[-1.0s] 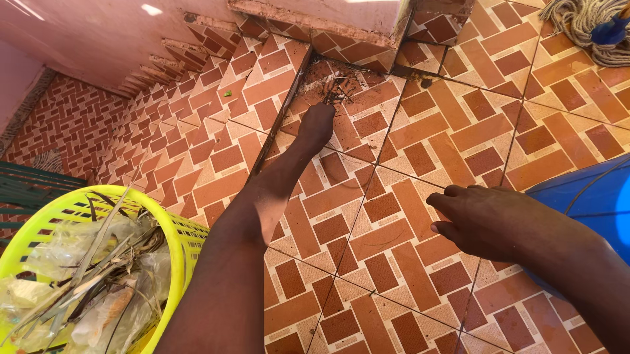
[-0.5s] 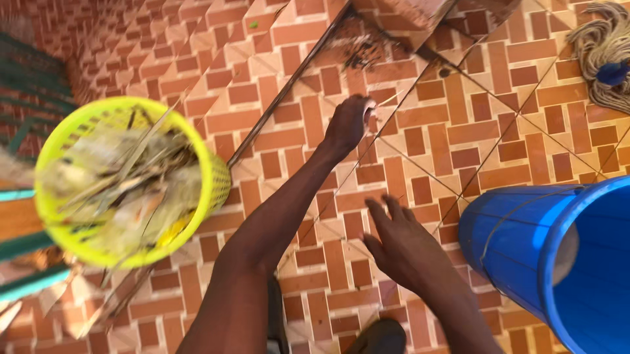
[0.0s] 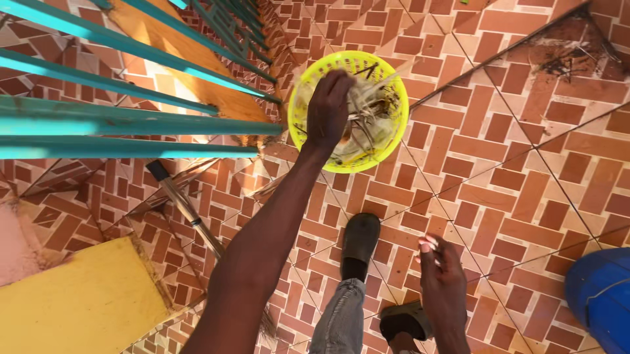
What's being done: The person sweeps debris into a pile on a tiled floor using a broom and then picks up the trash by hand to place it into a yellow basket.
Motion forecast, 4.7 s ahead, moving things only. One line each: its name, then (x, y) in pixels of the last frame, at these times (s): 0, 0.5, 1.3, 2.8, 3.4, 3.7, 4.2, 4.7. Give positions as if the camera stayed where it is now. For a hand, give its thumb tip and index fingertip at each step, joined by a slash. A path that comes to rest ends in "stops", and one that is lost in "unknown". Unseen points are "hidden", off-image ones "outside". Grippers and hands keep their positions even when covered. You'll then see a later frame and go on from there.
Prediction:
yellow plastic basket: (349, 111) (349, 111) (317, 107) hidden hidden hidden hidden hidden
left hand: (352, 92)/(357, 84) (328, 146)/(337, 120) (332, 147)/(333, 140) outside (614, 207)/(595, 188) outside outside/(610, 181) unknown
right hand: (422, 247)/(425, 236) (362, 210)/(367, 212) (355, 179)/(353, 180) outside outside outside outside outside

